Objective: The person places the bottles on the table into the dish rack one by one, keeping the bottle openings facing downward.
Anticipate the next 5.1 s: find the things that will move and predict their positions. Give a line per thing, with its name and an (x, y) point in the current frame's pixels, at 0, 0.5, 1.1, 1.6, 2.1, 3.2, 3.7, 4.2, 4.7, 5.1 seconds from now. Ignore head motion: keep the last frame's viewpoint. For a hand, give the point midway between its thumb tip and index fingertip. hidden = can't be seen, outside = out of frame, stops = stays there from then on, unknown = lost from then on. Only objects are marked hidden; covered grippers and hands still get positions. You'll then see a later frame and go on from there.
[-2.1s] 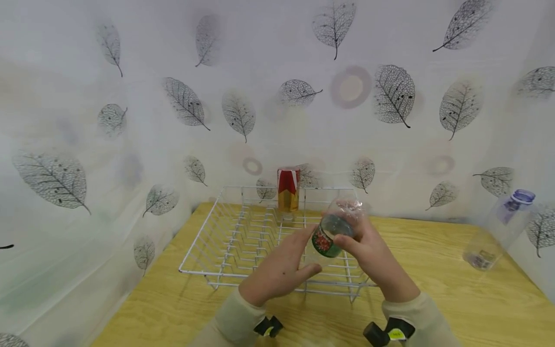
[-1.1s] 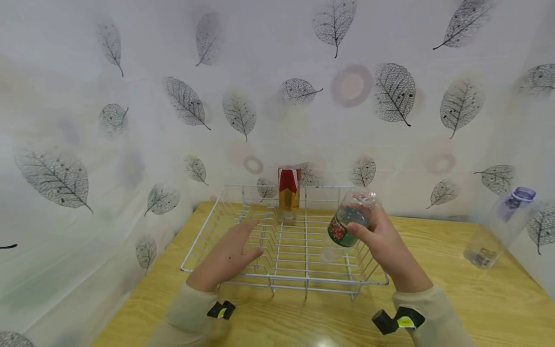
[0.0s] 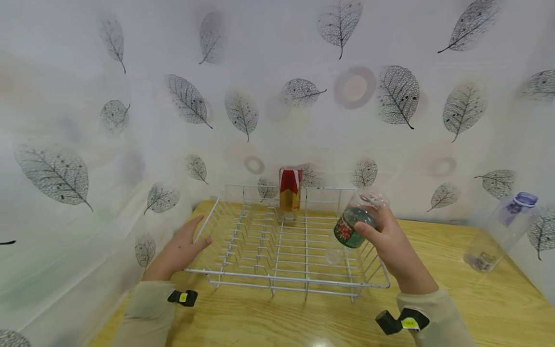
clear plastic bottle with green label: (354, 227) (354, 227) (354, 227) (358, 225) (366, 221) (342, 190) (329, 180) (323, 184) (318, 187) (316, 186)
right hand: (359, 207) (359, 207) (359, 208) (365, 207) (372, 203) (351, 170) (331, 162) (324, 167) (319, 170) (317, 173)

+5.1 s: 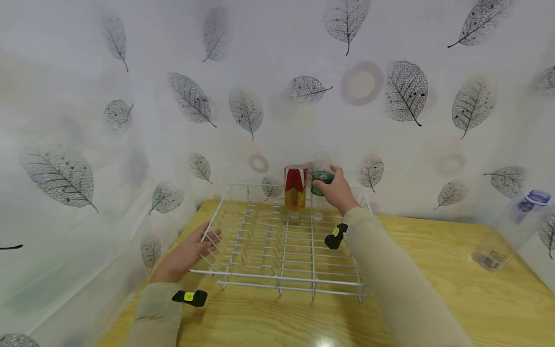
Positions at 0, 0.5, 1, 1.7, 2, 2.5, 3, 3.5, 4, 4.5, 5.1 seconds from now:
right hand: (322, 172) (322, 174) (327, 173) (339, 168) (350, 170) (374, 177) (416, 199) (476, 223) (522, 242) (517, 235) (503, 232)

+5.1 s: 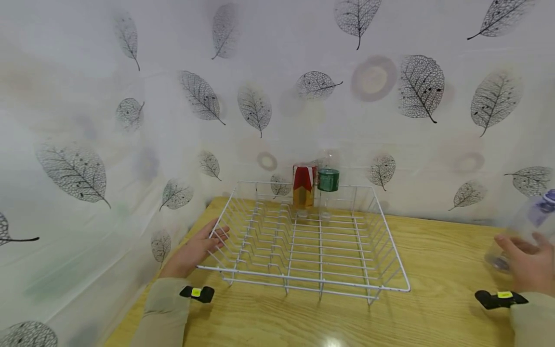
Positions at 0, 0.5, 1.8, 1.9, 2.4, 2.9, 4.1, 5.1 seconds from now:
clear bottle with purple neck: (525, 231) (511, 230) (431, 196) (426, 195) (383, 196) (358, 204) (332, 242) (327, 250)
left hand: (217, 228) (217, 228) (223, 207) (228, 205) (260, 208) (283, 211) (327, 245) (322, 252)
right hand: (525, 236) (501, 231) (421, 205) (416, 205) (388, 209) (372, 217) (335, 244) (332, 250)

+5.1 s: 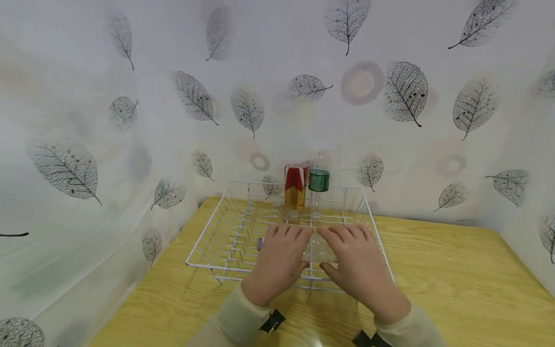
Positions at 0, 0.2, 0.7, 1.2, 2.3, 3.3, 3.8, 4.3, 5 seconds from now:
clear bottle with purple neck: (314, 245) (313, 242) (318, 230) (329, 225) (345, 235) (359, 230) stops
left hand: (311, 249) (308, 245) (305, 235) (315, 234) (337, 248) (274, 233) (232, 226) (219, 226) (209, 226)
right hand: (321, 247) (325, 238) (349, 213) (352, 210) (340, 216) (356, 205) stops

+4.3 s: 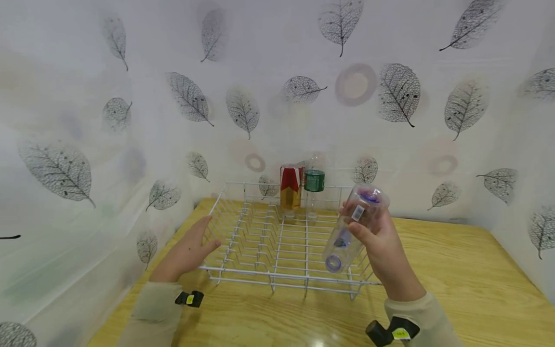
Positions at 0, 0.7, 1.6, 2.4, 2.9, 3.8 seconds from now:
clear bottle with purple neck: (355, 229) (355, 228) (373, 210) (340, 183) (338, 187) (335, 185)
left hand: (215, 227) (204, 227) stops
right hand: (352, 205) (353, 205) (377, 189) (343, 163) (341, 166) (344, 172)

